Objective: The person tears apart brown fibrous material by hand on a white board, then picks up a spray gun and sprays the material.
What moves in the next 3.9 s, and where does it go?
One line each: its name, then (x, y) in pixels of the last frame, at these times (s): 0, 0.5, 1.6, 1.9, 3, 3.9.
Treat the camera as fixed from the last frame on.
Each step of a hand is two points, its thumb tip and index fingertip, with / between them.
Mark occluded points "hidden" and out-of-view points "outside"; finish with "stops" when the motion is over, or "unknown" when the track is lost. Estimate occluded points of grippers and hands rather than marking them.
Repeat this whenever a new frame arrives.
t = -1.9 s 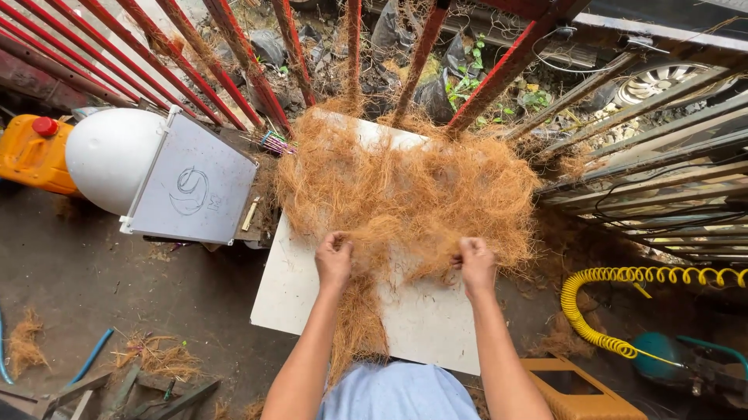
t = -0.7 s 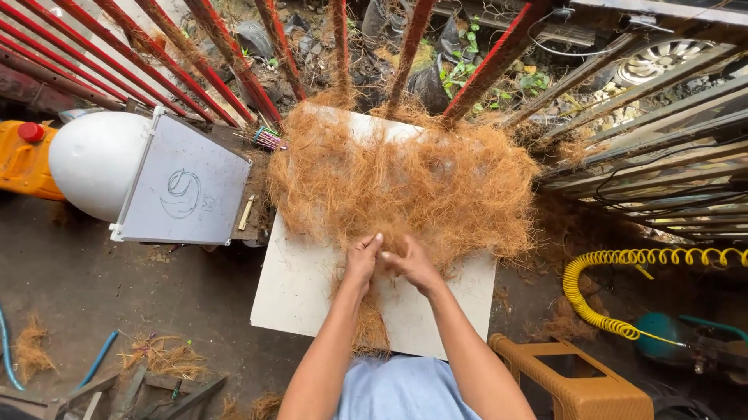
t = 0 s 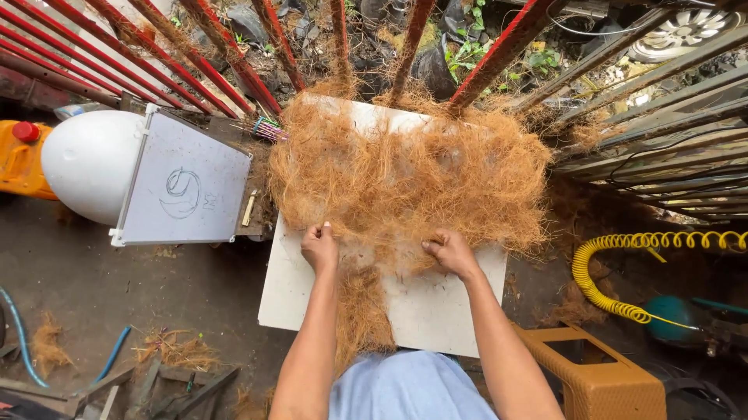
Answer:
left hand: (331, 228)/(332, 232) (339, 237)/(326, 226) (428, 257)/(419, 225) (334, 195)/(298, 182) (487, 159)/(466, 140) (313, 168)/(278, 160)
right hand: (423, 247)/(422, 244) (406, 234)/(414, 228) (399, 160)/(404, 155) (366, 155)/(374, 136) (525, 211)/(537, 215) (548, 205)/(548, 204)

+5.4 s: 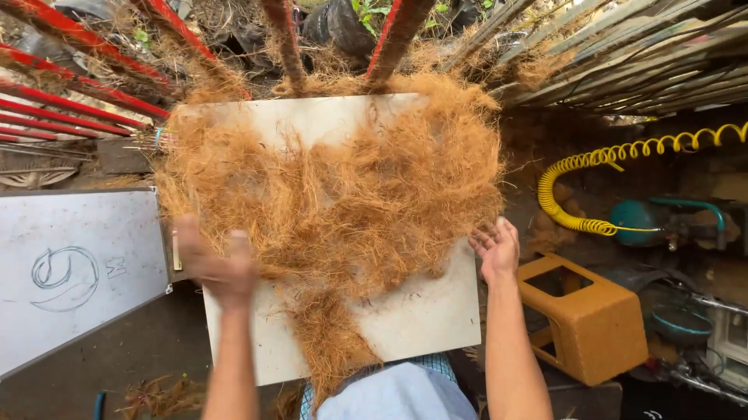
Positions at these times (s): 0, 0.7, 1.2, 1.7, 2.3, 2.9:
large mat of brown coconut fiber: (333, 198) (330, 197) (346, 204) (352, 196) (346, 200) (346, 200)
small clump of brown coconut fiber: (330, 341) (330, 341) (330, 341) (330, 341) (329, 349) (354, 391)
left hand: (239, 236)/(205, 218) (412, 250)/(424, 219) (291, 273)/(265, 258) (207, 219)/(169, 204) (327, 355)/(301, 350) (367, 393)/(361, 371)
right hand: (494, 221)/(496, 218) (468, 246)/(472, 235) (489, 220)/(496, 203) (489, 220)/(493, 210) (361, 356)/(362, 331) (389, 366)/(386, 364)

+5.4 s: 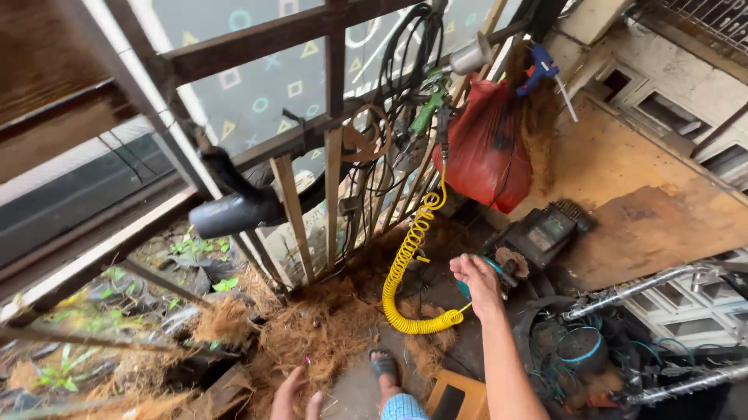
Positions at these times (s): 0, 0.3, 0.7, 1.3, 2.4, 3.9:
green spray gun with metal cup: (438, 91) (438, 91) (438, 91) (438, 91) (438, 91) (191, 350)
yellow coiled air hose: (395, 278) (395, 278) (452, 235) (455, 191) (448, 182) (421, 318)
left hand: (334, 374)/(311, 352) (412, 230)/(400, 213) (469, 133)/(443, 125) (454, 132)/(441, 126) (452, 124)/(433, 116) (263, 336)/(281, 337)
right hand: (464, 256)/(455, 264) (462, 187)/(460, 182) (451, 152)/(441, 150) (449, 160)/(437, 159) (448, 168)/(437, 166) (362, 342)/(354, 345)

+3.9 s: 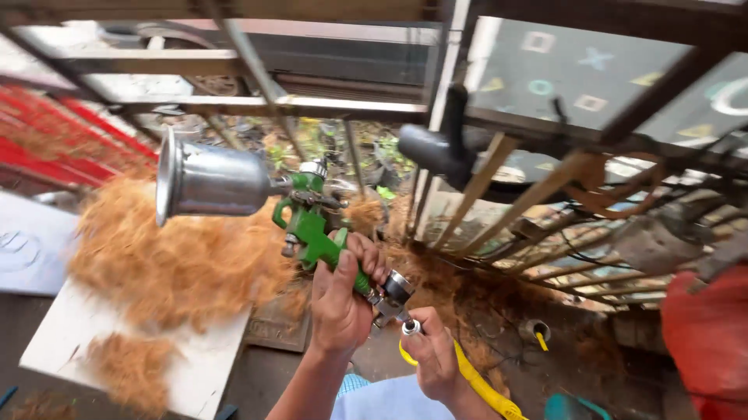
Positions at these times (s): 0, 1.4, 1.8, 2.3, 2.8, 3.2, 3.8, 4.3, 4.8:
green spray gun with metal cup: (302, 210) (44, 257) (99, 250) (60, 271) (233, 281) (279, 293) (232, 342) (236, 315) outside
yellow coiled air hose: (473, 379) (379, 346) (387, 348) (395, 361) (391, 346) (399, 352) (379, 397) (382, 391) (324, 411)
left hand: (348, 250)/(358, 264) (112, 283)/(155, 304) (161, 266)/(185, 288) (132, 271)/(158, 299) (251, 283)/(234, 277) (213, 392)/(228, 343) outside/(168, 419) (154, 415)/(156, 402) outside
right hand: (411, 332)/(405, 326) (282, 340)/(285, 343) (313, 324)/(308, 328) (274, 328)/(270, 339) (289, 343)/(275, 288) (278, 315)/(280, 323) (228, 364)/(242, 367) (232, 340)/(243, 350) outside

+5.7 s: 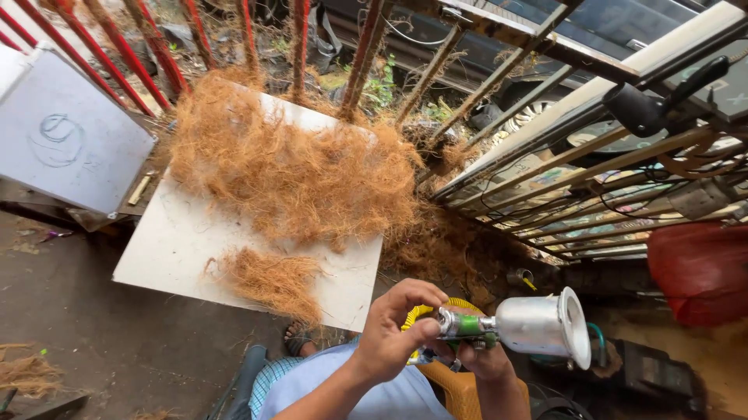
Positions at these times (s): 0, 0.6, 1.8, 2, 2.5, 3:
green spray gun with metal cup: (482, 327) (445, 261) (358, 229) (364, 192) (312, 170) (271, 178)
yellow coiled air hose: (430, 313) (431, 358) (412, 330) (406, 312) (356, 280) (339, 213)
left hand: (435, 319)/(432, 304) (235, 359)/(234, 356) (253, 363)/(251, 363) (257, 355)/(254, 354) (167, 231)/(166, 224) (136, 88)/(167, 97)
right hand: (464, 347)/(431, 324) (426, 281)/(432, 298) (358, 254)/(370, 260) (355, 222)/(362, 225) (306, 199)/(315, 210) (261, 192)/(263, 192)

